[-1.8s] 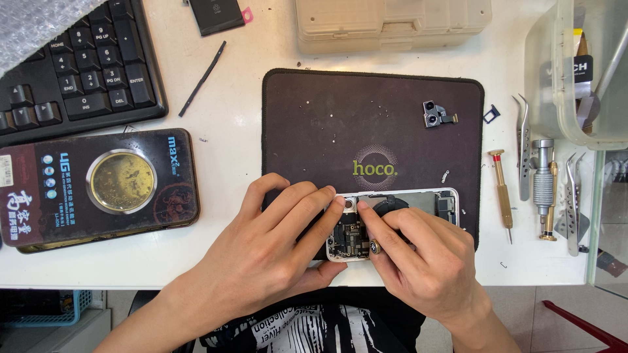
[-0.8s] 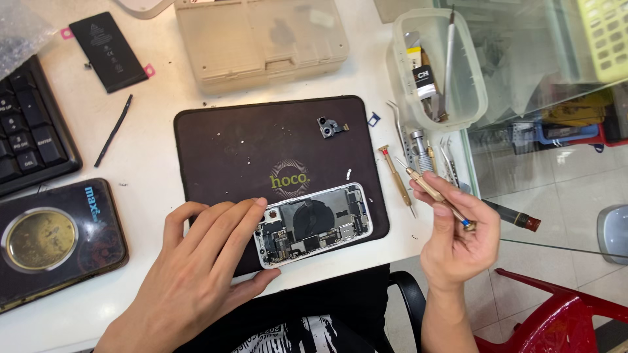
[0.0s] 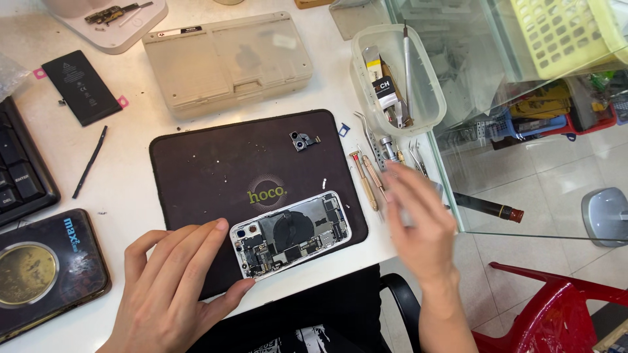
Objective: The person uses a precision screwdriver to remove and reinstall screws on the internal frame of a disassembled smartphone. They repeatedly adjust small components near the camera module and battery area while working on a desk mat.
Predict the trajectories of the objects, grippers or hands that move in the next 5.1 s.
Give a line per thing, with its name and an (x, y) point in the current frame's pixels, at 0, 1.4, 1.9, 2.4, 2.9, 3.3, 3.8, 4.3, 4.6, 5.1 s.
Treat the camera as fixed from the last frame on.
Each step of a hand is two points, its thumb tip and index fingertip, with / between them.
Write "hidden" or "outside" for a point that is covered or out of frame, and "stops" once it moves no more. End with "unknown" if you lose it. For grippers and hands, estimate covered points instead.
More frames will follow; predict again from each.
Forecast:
plain brass screwdriver: hidden (236, 158) (229, 170) (233, 194) (233, 197) (232, 198) (228, 202) (271, 223) (299, 256) (272, 253)
left hand: (248, 280)/(218, 222) (175, 251)/(163, 239) (183, 249)/(171, 238) (197, 247)/(179, 238) (193, 246)/(184, 243) (196, 247)/(185, 243) (196, 247)/(185, 243) (220, 269)/(184, 227) (250, 295)/(231, 229) (255, 286)/(231, 228)
right hand: (390, 192)/(386, 172) (223, 165)/(225, 126) (217, 185)/(211, 127) (228, 209)/(217, 138) (227, 213)/(217, 143) (227, 212)/(215, 144) (222, 217)/(210, 149) (259, 232)/(273, 199) (299, 267)/(308, 266) (280, 261)/(276, 267)

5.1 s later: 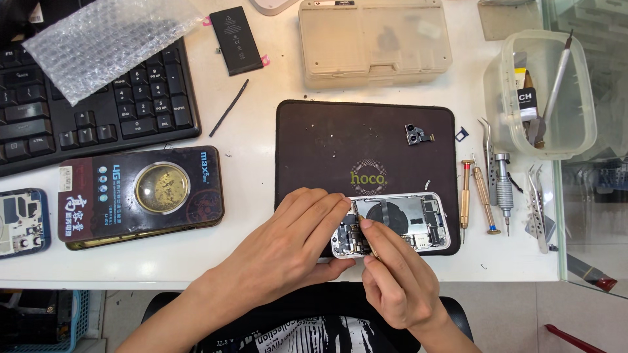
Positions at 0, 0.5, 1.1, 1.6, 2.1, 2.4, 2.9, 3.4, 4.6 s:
plain brass screwdriver: (367, 238) (363, 233) (356, 226) (359, 229) (359, 233) (364, 247) (365, 250) (361, 235) (365, 241)
left hand: (345, 264)/(342, 203) (346, 266)/(342, 205) (339, 267)/(340, 209) (330, 276)/(340, 209) (334, 272)/(338, 212) stops
right hand: (373, 248)/(376, 254) (368, 246)/(370, 250) (355, 260)/(351, 249) (341, 267)/(337, 249) (348, 265)/(344, 247) (349, 257)/(348, 244) (354, 253)/(353, 242) (353, 261)/(350, 244) (351, 260)/(348, 240)

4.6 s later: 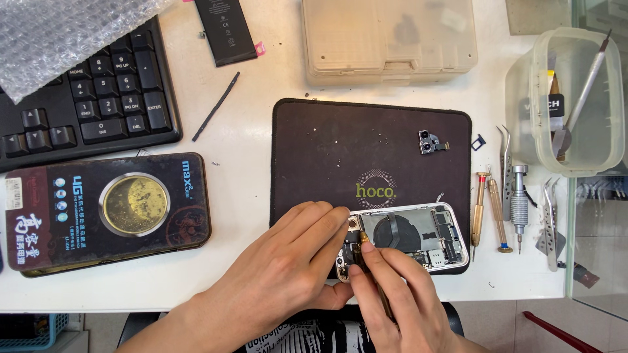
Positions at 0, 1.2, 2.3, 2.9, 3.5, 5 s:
plain brass screwdriver: (373, 265) (374, 263) (369, 259) (375, 271) (382, 274) (547, 226)
opened white smartphone: (403, 239) (404, 240) (402, 239) (403, 240) (400, 239) (388, 241)
left hand: (339, 297)/(343, 230) (341, 294)/(342, 231) (332, 294)/(338, 231) (341, 297)/(343, 230) (343, 296)/(339, 234) (362, 209)/(372, 193)
right hand: (356, 284)/(355, 265) (368, 283)/(361, 263) (356, 282)/(351, 269) (362, 276)/(354, 263) (375, 275)/(366, 260) (539, 245)/(548, 229)

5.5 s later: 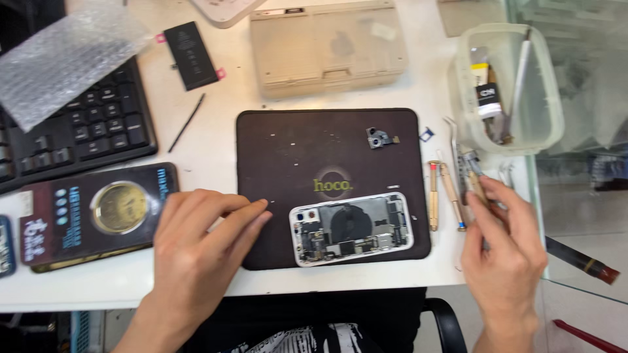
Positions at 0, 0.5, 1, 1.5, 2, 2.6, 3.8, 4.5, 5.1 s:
gold screwdriver with blue band: (451, 194) (451, 194) (513, 173) (283, 104) (264, 104) (245, 155) (495, 182) (493, 171) (406, 169)
plain brass screwdriver: (479, 188) (450, 186) (456, 188) stops
gold screwdriver with red band: (434, 198) (434, 198) (434, 198) (434, 198) (434, 198) (434, 198) (434, 198) (434, 198) (443, 169)
thick silver screwdriver: (472, 167) (484, 175) stops
left hand: (265, 217)/(261, 203) (260, 219)/(257, 202) (261, 219)/(256, 200) (260, 219)/(252, 197) (254, 219)/(243, 193) (242, 210)/(230, 198) (280, 233)/(269, 223) (282, 234)/(275, 224) (283, 232)/(274, 228)
right hand: (481, 217)/(471, 193) (450, 212)/(463, 205) (526, 194)/(524, 194) (309, 94)/(316, 72) (304, 108)/(306, 71) (319, 160)/(316, 117) (499, 203)/(507, 202) (474, 206)/(483, 191) (441, 198)/(450, 184)

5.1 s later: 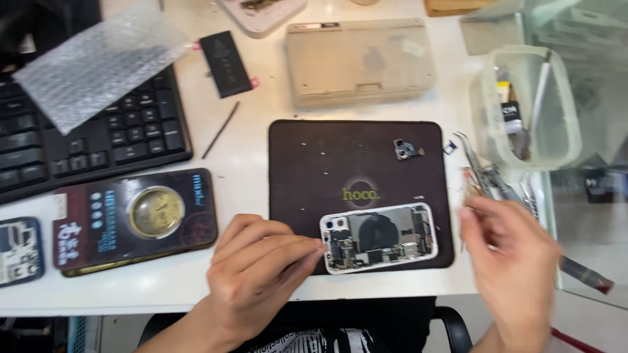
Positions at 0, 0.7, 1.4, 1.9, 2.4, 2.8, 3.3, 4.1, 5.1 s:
gold screwdriver with red band: (469, 186) (398, 235) (392, 235) (395, 237) (444, 139) (446, 140) (447, 141) (451, 143) (455, 142)
left hand: (320, 245)/(315, 242) (330, 251)/(321, 245) (330, 254)/(322, 245) (326, 251)/(319, 243) (289, 158)/(290, 150) (274, 162)/(294, 139) (287, 173)/(315, 153) (289, 170)/(315, 150) (297, 184)/(316, 161)
right hand: (466, 215)/(475, 201) (377, 236)/(439, 184) (372, 237)/(429, 186) (376, 238)/(436, 190) (419, 144)/(472, 89) (425, 142)/(474, 88) (423, 143)/(473, 89) (425, 144)/(477, 89) (429, 144)/(483, 91)

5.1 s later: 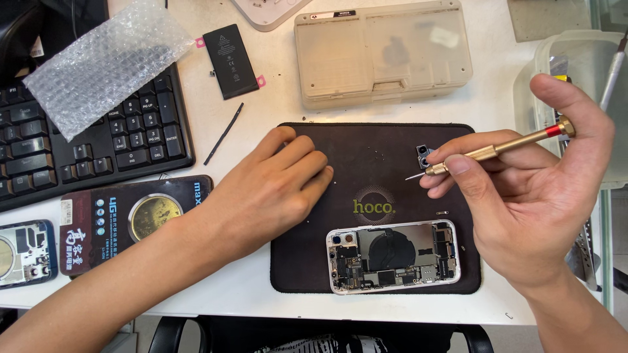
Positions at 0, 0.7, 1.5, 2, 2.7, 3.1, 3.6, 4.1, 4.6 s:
gold screwdriver with red band: (493, 151) (493, 154) (492, 156) (485, 155) (486, 154) (487, 152) (480, 148) (462, 147) (444, 146)
left hand: (302, 193)/(325, 167) (296, 215)/(319, 185) (290, 214)/(311, 190) (305, 217)/(325, 191) (309, 201)/(307, 196) (313, 198)/(316, 188) (295, 205)/(312, 187) (300, 205)/(307, 188) (324, 246)/(319, 225)
right hand: (458, 154)/(536, 87) (457, 157)/(538, 88) (458, 160)/(536, 91) (452, 159)/(528, 88) (451, 158)/(531, 86) (454, 156)/(533, 85) (448, 150)/(518, 87) (439, 151)/(486, 118) (423, 149)/(465, 120)

